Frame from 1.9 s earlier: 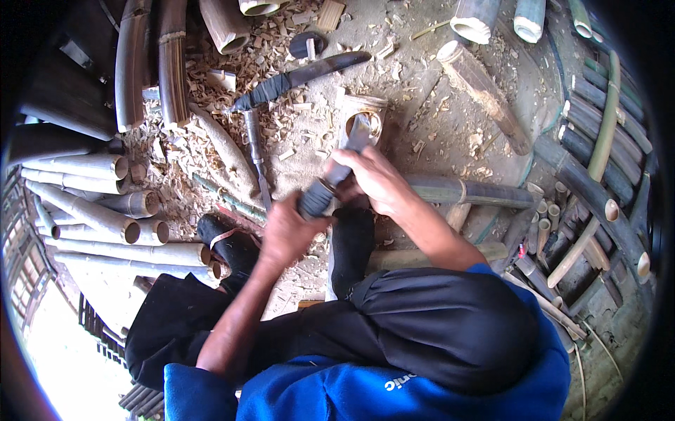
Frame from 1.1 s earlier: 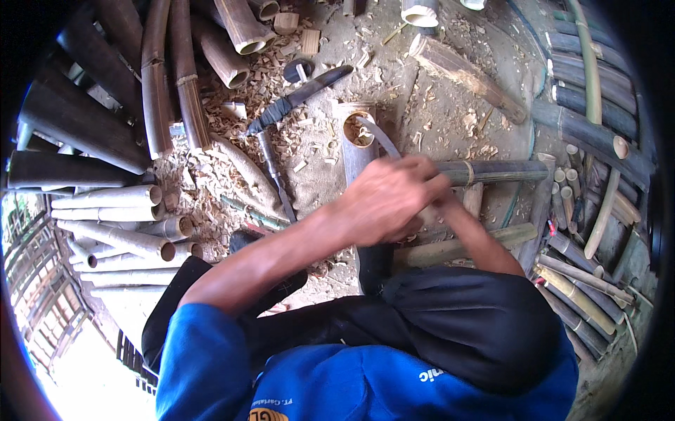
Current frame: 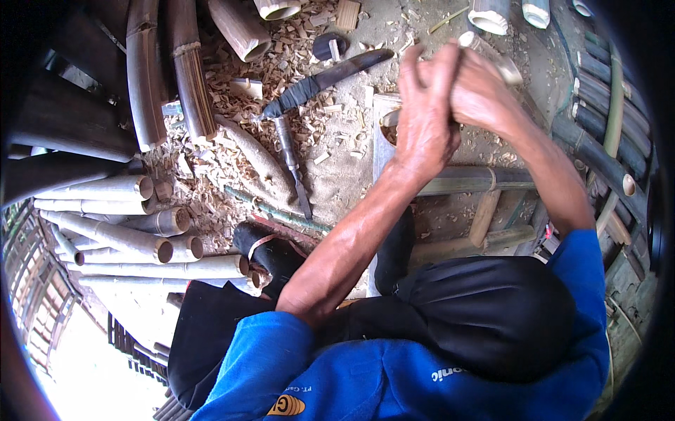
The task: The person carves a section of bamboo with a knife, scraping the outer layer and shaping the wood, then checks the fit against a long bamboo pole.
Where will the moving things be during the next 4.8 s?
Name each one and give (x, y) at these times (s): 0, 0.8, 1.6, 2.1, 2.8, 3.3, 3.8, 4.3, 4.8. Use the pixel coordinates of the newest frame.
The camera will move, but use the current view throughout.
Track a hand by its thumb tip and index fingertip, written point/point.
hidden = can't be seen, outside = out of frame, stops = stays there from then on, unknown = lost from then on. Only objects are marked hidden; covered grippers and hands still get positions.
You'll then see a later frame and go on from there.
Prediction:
curved knife with black-wrapped handle: (464, 76) (416, 181) (394, 186) (377, 178) (420, 189) (355, 160) (369, 128) (406, 197) (469, 114)
left hand: (443, 113)/(454, 49) (431, 195)/(461, 162) (423, 206)/(450, 137) (330, 214)/(323, 194) (428, 236)/(400, 223) (320, 193)/(311, 175) (322, 136)/(325, 127) (375, 253)/(371, 236) (453, 130)/(494, 88)
right hand: (437, 93)/(432, 80) (415, 189)/(412, 160) (390, 189)/(388, 157) (395, 160)/(370, 171) (412, 155)/(409, 180) (371, 135)/(358, 143) (383, 118)/(365, 121) (391, 177)/(375, 175) (456, 110)/(457, 97)

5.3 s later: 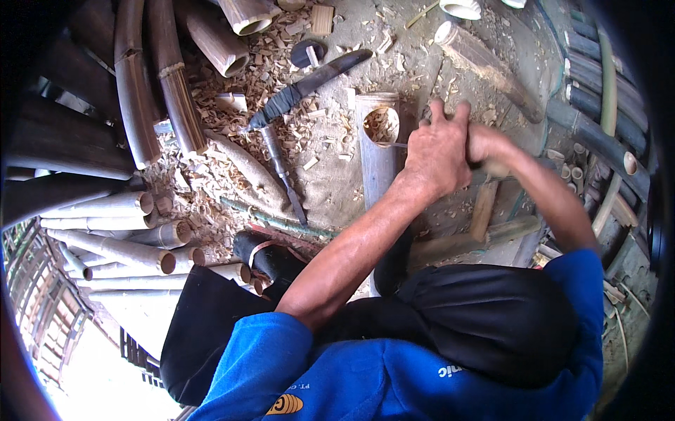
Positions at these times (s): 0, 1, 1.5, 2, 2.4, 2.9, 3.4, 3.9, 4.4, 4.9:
curved knife with black-wrapped handle: (443, 153) (457, 102) (464, 113) stops
metal chisel: (282, 172) (278, 171) (313, 118) (436, 153) (417, 138) (419, 140) (422, 85) (420, 89) (348, 100) (330, 111)
wooden club mallet: (489, 69) (489, 69) (489, 69) (506, 204) (535, 231) (586, 245) (544, 189) (552, 178) (554, 189) (423, 107)
left hand: (449, 167)/(451, 110) (278, 142)/(260, 139) (251, 81)/(277, 61) (469, 178)/(467, 160) (452, 157)/(443, 147) (452, 156)/(447, 143) (478, 94)/(455, 98) (462, 103)/(448, 110) (368, 58)/(372, 63) (302, 74)/(317, 69)
right hand: (435, 157)/(422, 137) (457, 115)/(465, 98) (501, 108)/(514, 81) (479, 236)/(482, 204) (498, 250)/(508, 220) (524, 244)/(548, 211) (513, 208)/(543, 172) (529, 187)/(567, 131) (530, 228)/(579, 142) (447, 209)/outside

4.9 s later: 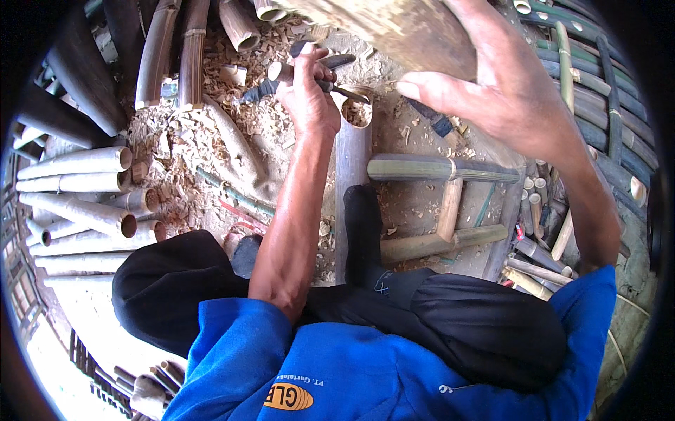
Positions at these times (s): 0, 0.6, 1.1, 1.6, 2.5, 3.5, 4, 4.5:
metal chisel: (320, 84) (354, 102) (349, 77) (340, 98) (336, 102) (334, 81) (331, 86) (366, 87)
wooden club mallet: (395, 29) (306, 73) (286, 8) (334, 47) (233, 43) (405, 40) (308, 33) (335, 48)
left hand: (304, 49)/(315, 51) (329, 73)/(322, 63) (365, 76)/(369, 70) (363, 81)/(360, 93) (345, 81)/(348, 86) (330, 44)/(326, 53) (330, 52)/(335, 57) (387, 75)/(385, 69)
right hand: (416, 75)/outside (408, 91)/(305, 34) (416, 100)/(354, 0) (436, 124)/outside (367, 101)/(293, 17) (432, 85)/outside (410, 91)/outside (436, 109)/(384, 23)

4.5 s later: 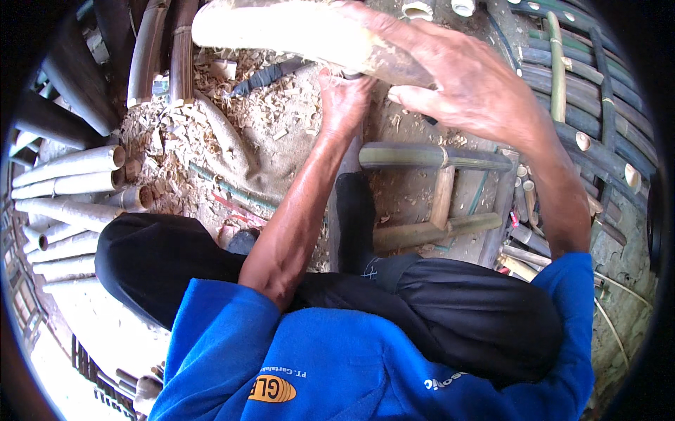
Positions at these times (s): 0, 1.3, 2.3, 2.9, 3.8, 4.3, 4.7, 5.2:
metal chisel: (351, 75) (330, 60) (275, 63) (279, 100) stops
wooden club mallet: (316, 37) (452, 50) (449, 132) (471, 70) (483, 74) stops
long bamboo pole: (419, 8) (419, 8) (419, 8) (419, 8) outside outside (489, 37) (562, 67)
left hand: (373, 63)/(371, 57) (359, 48)/(361, 58) (284, 41)/(283, 46) (351, 137)/(330, 93) (317, 154)/(306, 137) (383, 83)/(375, 79) (464, 131)/(449, 134) (567, 142)/(546, 113)
right hand: (421, 93)/(366, 10) (454, 110)/(477, 17) (436, 149)/(460, 127) (446, 91)/(464, 76) outside/(421, 1) (394, 207)/(397, 185) (403, 289)/(419, 268) (408, 221)/(427, 193)

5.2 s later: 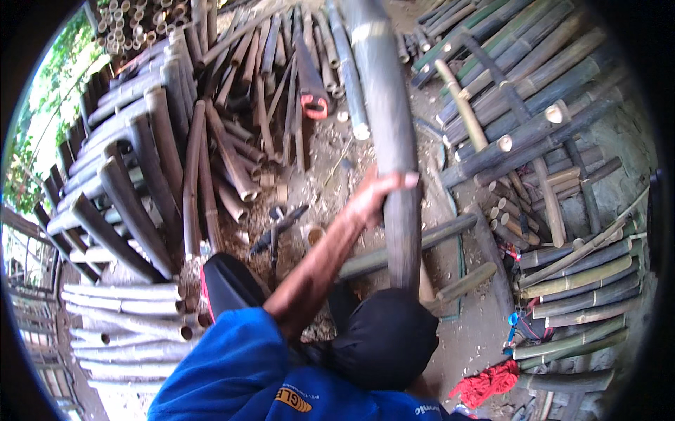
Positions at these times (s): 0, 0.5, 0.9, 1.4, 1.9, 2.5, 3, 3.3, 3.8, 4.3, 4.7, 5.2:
long bamboo pole: (392, 137) (321, 150) (338, 142) (347, 120) (332, 23) outside hidden hidden outside (318, 102) (299, 94) (307, 107)
left hand: (409, 181)/(410, 173) (336, 93)/(326, 68) (353, 121)/(339, 79) (357, 141)/(342, 82) (352, 150)/(334, 90) (339, 140)/(322, 107) outside outside (353, 33)/outside (341, 130)/(317, 99) (300, 198)/(292, 170) (336, 284)/(307, 267)
right hand: (386, 302)/(398, 278) (319, 238)/(315, 216) (319, 239)/(315, 220) (320, 243)/(317, 224) (317, 239)/(321, 214) (328, 212)/(332, 198) (356, 16)/(365, 5) unknown

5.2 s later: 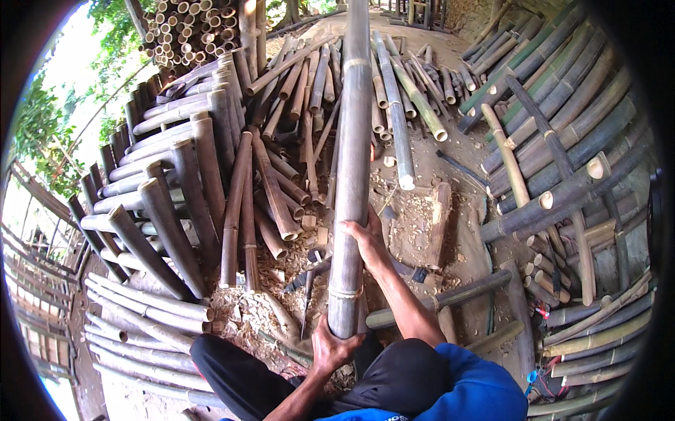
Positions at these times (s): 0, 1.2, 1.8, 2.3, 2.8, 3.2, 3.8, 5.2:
curved knife with black-wrapped handle: (409, 270) (399, 264) (368, 291) (352, 284) (334, 277) (352, 291) hidden (348, 306)
long bamboo pole: (353, 158) (387, 191) stops
left hand: (362, 335)/(336, 315) (400, 284)/(398, 267) (394, 307)/(411, 284) (379, 271)/(373, 235) (390, 280)/(364, 244) (397, 307)/(391, 260) (359, 322)/(355, 280) (339, 346)/(330, 336)
right hand: (343, 224)/(349, 205) (414, 271)/(412, 263) (393, 304)/(398, 291) (387, 261)/(384, 255) (390, 277)/(386, 271) (401, 305)/(398, 296) (360, 310)/(354, 313) (359, 307)/(352, 315)

